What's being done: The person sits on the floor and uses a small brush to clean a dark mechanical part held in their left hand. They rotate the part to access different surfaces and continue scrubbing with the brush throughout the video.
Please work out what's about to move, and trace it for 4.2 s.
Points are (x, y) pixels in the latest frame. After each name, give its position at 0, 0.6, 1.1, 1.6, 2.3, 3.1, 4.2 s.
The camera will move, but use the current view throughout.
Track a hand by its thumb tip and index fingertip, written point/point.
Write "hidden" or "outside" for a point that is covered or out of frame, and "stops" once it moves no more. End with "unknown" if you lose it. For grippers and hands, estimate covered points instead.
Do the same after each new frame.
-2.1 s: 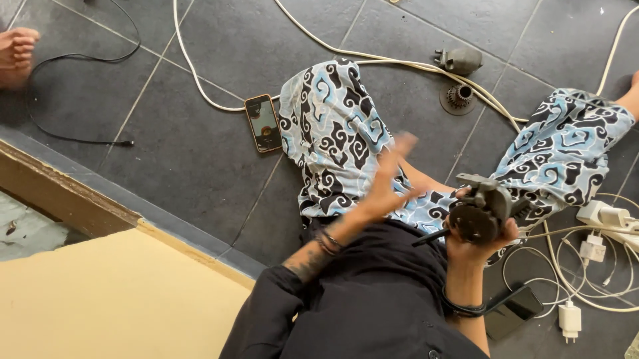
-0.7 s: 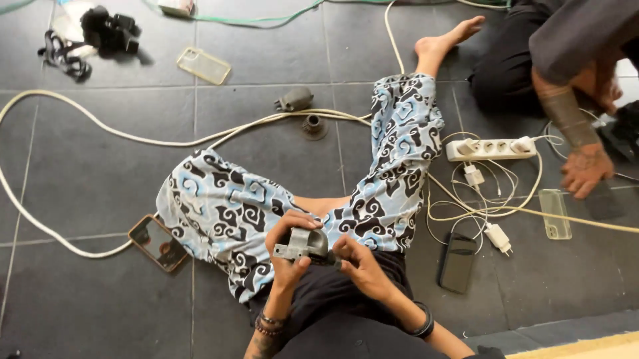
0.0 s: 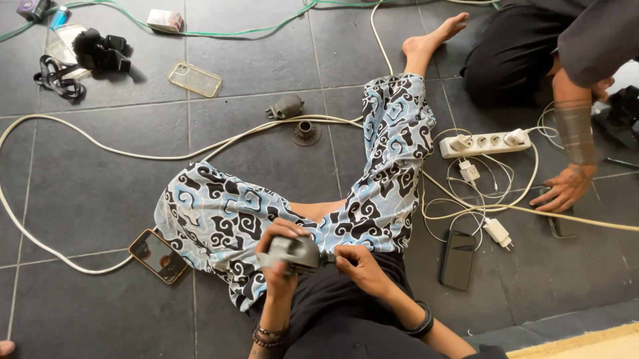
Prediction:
dark grey metal mechanical housing: (293, 253) (294, 235) (289, 236) (299, 238) (301, 241) (289, 242) (291, 243)
small black brush: (333, 259) (332, 226) (330, 233) (333, 237) (335, 236) (325, 242) (325, 238)
left hand: (280, 261)/(297, 238) (292, 237)/(295, 214) (270, 221)/(278, 196) (281, 222)/(287, 192) (289, 228)/(297, 203) (275, 233)/(279, 198) (279, 234)/(282, 199)
right hand: (337, 258)/(347, 271) (334, 237)/(331, 219) (340, 237)/(331, 219) (340, 243)/(333, 220) (335, 244)/(330, 222) (326, 246)/(319, 225) (327, 244)/(320, 221)

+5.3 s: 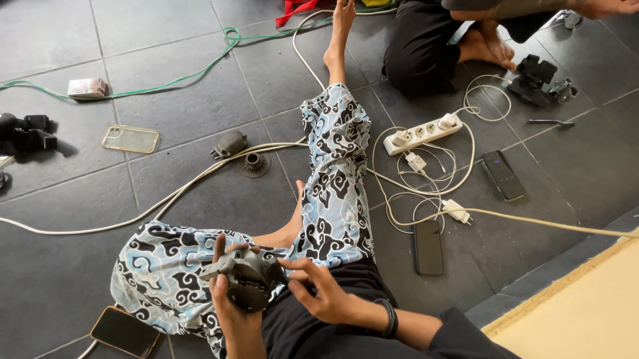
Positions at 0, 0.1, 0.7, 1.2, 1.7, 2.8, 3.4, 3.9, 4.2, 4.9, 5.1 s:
dark grey metal mechanical housing: (248, 278) (252, 279) (246, 281) (238, 282) (241, 282) (243, 286) (230, 287) (238, 285) (240, 285) (255, 285) (243, 285)
small black brush: (290, 279) (286, 263) (288, 275) (285, 287) (286, 280) (283, 276) (283, 286) (285, 288) (291, 283) (295, 268) (293, 285)
left hand: (223, 275)/(224, 236) (232, 276)/(233, 236) (225, 281)/(224, 241) (215, 280)/(215, 242) (217, 279)/(220, 244) (227, 287)/(226, 249) (208, 292)/(206, 253) (223, 286)/(219, 248) (228, 289)/(225, 250) (244, 289)/(241, 248) (228, 287)/(225, 246)
right hand: (291, 281)/(280, 262) (288, 271)/(278, 251) (288, 279)/(277, 260) (287, 287)/(276, 269) (286, 283)/(274, 265) (283, 282)/(272, 262) (285, 290)/(268, 274) (288, 290)/(275, 276) (292, 284)/(279, 268) (295, 272)/(284, 254) (296, 289)/(285, 272)

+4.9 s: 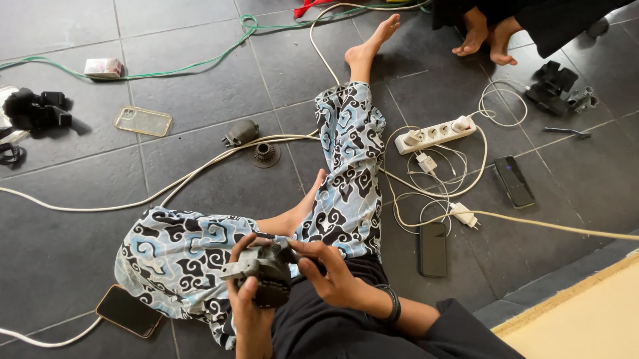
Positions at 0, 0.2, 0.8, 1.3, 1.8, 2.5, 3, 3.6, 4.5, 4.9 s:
dark grey metal mechanical housing: (263, 274) (250, 274) (255, 273) (264, 274) (266, 272) (253, 271) (258, 272) (251, 273) stops
small black brush: (302, 260) (299, 278) (303, 268) (308, 249) (310, 252) (308, 266) (310, 251) (308, 262) stops
left hand: (252, 277)/(250, 237) (236, 274)/(234, 234) (247, 276)/(243, 233) (257, 275)/(254, 232) (258, 273)/(258, 229) (245, 269)/(245, 228) (251, 271)/(251, 229) (246, 274)/(246, 230) (240, 276)/(241, 230) (245, 271)/(247, 228)
right hand: (302, 264)/(291, 245) (302, 281)/(291, 264) (306, 272)/(295, 254) (314, 260)/(306, 240) (316, 260)/(308, 241) (315, 272)/(308, 254) (317, 262)/(310, 244) (316, 269)/(308, 251) (310, 267)/(302, 249) (315, 263)/(305, 245)

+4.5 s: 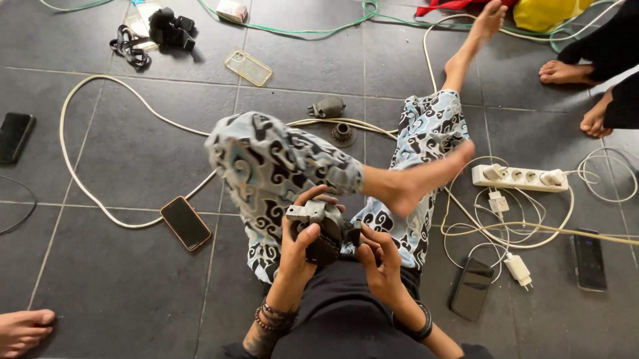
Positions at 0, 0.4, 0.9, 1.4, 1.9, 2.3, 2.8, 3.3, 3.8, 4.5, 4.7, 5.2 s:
small black brush: (360, 239) (366, 239) (359, 240) (364, 226) (363, 229) (362, 233) (350, 259) (358, 240) (363, 225) (362, 238) (364, 250) (363, 253)
right hand: (364, 248)/(362, 230) (370, 247)/(367, 227) (366, 249)/(361, 229) (368, 241)/(366, 222) (366, 236)/(362, 215) (363, 242)/(360, 223) (355, 263)/(352, 245) (362, 246)/(361, 227) (368, 241)/(368, 221) (366, 247)/(363, 227) (367, 254)/(365, 235) (367, 258)/(362, 240)

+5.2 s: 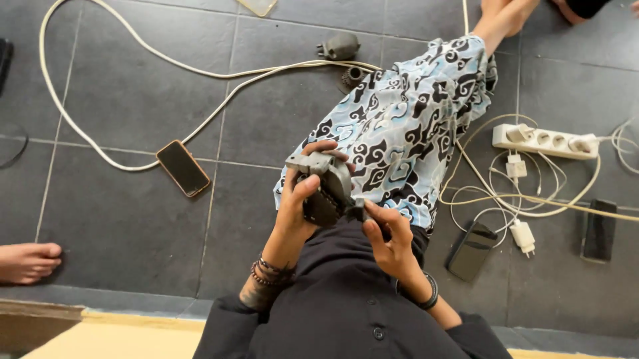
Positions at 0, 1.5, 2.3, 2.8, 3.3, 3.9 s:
dark grey metal mechanical housing: (323, 186) (331, 193) stops
small black brush: (365, 215) (377, 193) (372, 206) (373, 200) (369, 208) (357, 218)
left hand: (313, 179)/(332, 147) (333, 184)/(351, 150) (328, 179)/(343, 145) (330, 181)/(343, 155) (331, 189)/(340, 164) (325, 188)/(334, 163)
right hand: (369, 220)/(366, 201) (382, 205)/(382, 183) (377, 210)/(377, 188) (375, 209)/(373, 189) (369, 215)/(365, 192) (363, 225)/(358, 206)

